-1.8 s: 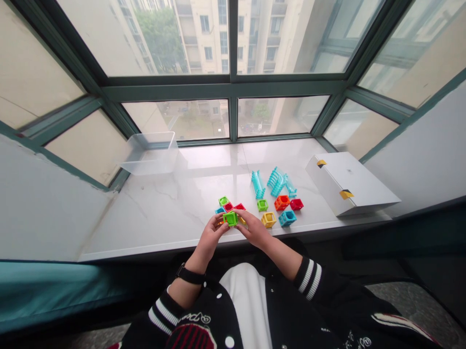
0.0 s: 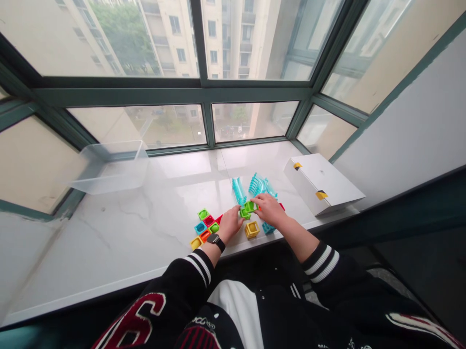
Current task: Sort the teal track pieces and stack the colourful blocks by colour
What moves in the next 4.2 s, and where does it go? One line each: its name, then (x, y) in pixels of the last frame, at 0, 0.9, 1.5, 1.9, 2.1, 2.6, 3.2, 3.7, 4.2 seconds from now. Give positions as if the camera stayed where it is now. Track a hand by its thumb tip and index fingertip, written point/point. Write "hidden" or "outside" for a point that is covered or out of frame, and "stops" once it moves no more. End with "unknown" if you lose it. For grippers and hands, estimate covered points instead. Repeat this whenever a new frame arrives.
left hand: (243, 219)/(243, 207) (244, 219)/(241, 208) (244, 218)/(242, 210) (244, 217)/(241, 212) (244, 217)/(241, 212) (243, 219)/(241, 211) (241, 219)/(241, 205) (209, 218)/(214, 211) (209, 225)/(212, 219)

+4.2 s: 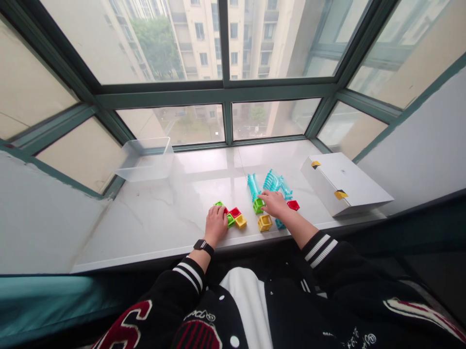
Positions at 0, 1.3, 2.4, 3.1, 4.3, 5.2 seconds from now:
yellow cube block: (212, 231) (212, 231) (212, 231) (212, 232) (211, 212) (208, 212)
blue cube block: (216, 217) (216, 217) (216, 217) (216, 217) (216, 217) (197, 231)
left hand: (224, 214)/(228, 209) (224, 214)/(227, 210) (202, 227)/(200, 221) (211, 238)/(211, 227) (216, 219)/(208, 216) (197, 231)/(196, 229)
right hand: (263, 207)/(257, 198) (262, 204)/(258, 200) (233, 235)/(225, 220) (230, 243)/(222, 225) stops

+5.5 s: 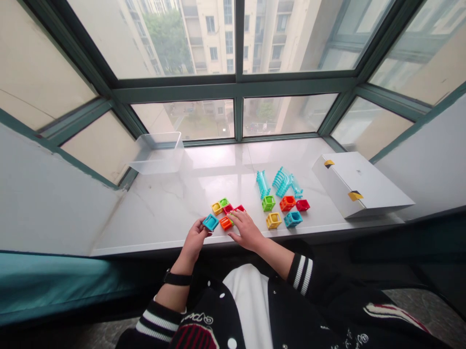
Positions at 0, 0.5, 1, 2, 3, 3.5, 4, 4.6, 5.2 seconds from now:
blue cube block: (210, 223) (234, 221) (236, 221) (242, 223) (305, 213) (299, 212) stops
left hand: (212, 223)/(210, 219) (232, 226)/(229, 215) (227, 222)/(233, 214) (230, 216)/(246, 223) (283, 224)/(287, 219) (293, 220)/(288, 211) (295, 220)/(290, 212) (295, 225)/(288, 212) (270, 216)/(274, 208)
right hand: (229, 234)/(226, 215) (236, 227)/(238, 211) (241, 226)/(238, 211) (241, 235)/(239, 209) (300, 220)/(307, 204) (294, 219)/(299, 203) stops

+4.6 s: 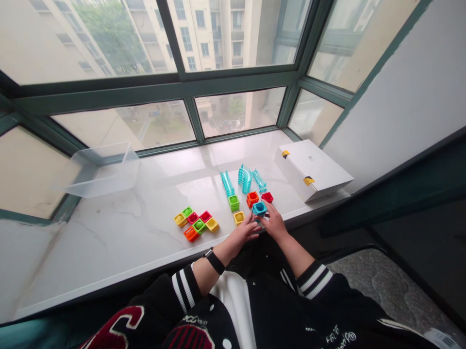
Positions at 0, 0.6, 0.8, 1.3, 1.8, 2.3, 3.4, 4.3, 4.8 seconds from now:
orange cube block: (191, 234) (191, 234) (191, 234) (191, 234) (191, 234) (191, 234) (194, 236) (181, 237) (179, 235)
left hand: (257, 222)/(252, 210) (227, 220)/(233, 210) (191, 220)/(197, 213) (173, 231)/(178, 225) (167, 236)/(173, 230) (172, 236)/(177, 233) (197, 239)/(197, 227) (180, 238)/(177, 230) (171, 236)/(175, 232)
right hand: (257, 215)/(261, 199) (257, 216)/(261, 199) (257, 216)/(262, 199) (258, 215)/(263, 199) (257, 216)/(265, 198) (256, 217)/(266, 198) (209, 246)/(201, 227) (209, 249)/(202, 229) (207, 243)/(201, 226)

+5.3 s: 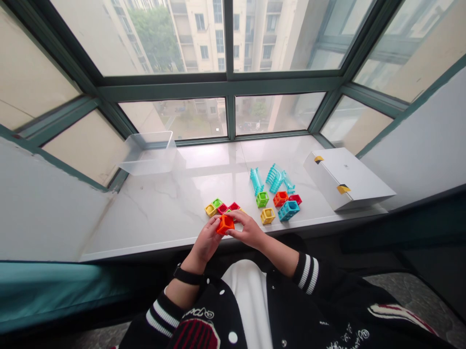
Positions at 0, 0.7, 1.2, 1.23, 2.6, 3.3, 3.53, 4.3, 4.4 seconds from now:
orange cube block: (226, 224) (231, 221) (238, 214) (240, 213) (293, 189) (283, 192) stops
left hand: (220, 218)/(226, 218) (225, 220)/(228, 214) (235, 214)/(236, 208) (237, 213)/(238, 207) (278, 201)/(277, 191) (279, 201)/(276, 196) (280, 201)/(276, 196) (260, 193)/(259, 183) (242, 195)/(241, 188)
right hand: (225, 232)/(224, 215) (235, 227)/(228, 210) (241, 222)/(238, 202) (243, 221)/(240, 201) (298, 194)/(294, 182) (289, 196)/(283, 186) stops

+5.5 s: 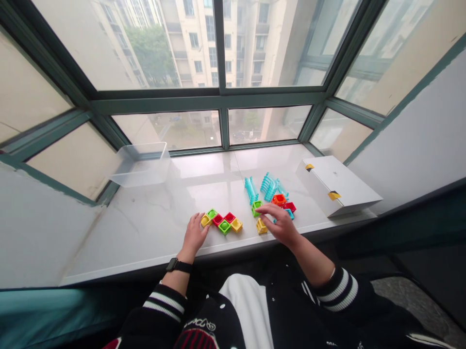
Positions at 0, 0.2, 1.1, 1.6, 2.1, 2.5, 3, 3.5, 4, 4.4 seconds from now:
yellow cube block: (205, 220) (206, 221) (206, 230) (211, 230) (213, 230) (211, 230) (209, 231) stops
green cube block: (224, 227) (224, 227) (226, 230) (229, 236) (229, 234) (229, 234) (232, 226) (233, 221) (231, 220) (234, 217)
green cube block: (212, 214) (212, 214) (211, 222) (217, 223) (217, 223) (218, 222) (219, 221) (213, 224) hidden hidden
red cube block: (218, 220) (218, 220) (219, 226) (223, 228) (223, 227) (224, 229) (225, 231) (223, 231) (222, 231) hidden
left hand: (206, 225)/(204, 214) (207, 225)/(208, 214) (205, 235)/(207, 224) (210, 234)/(212, 224) (218, 230)/(213, 220) (225, 226)/(228, 216) (223, 229)/(229, 220) (229, 223)/(229, 217) (234, 227)/(227, 214) (235, 225)/(229, 211)
right hand: (262, 215)/(255, 211) (235, 240)/(227, 228) (232, 244)/(226, 235) (231, 244)/(229, 241) (231, 241)/(228, 239) (233, 242)/(230, 241) (238, 228)/(236, 229) (240, 224)/(238, 223) (239, 229)/(234, 224) (243, 223)/(240, 217)

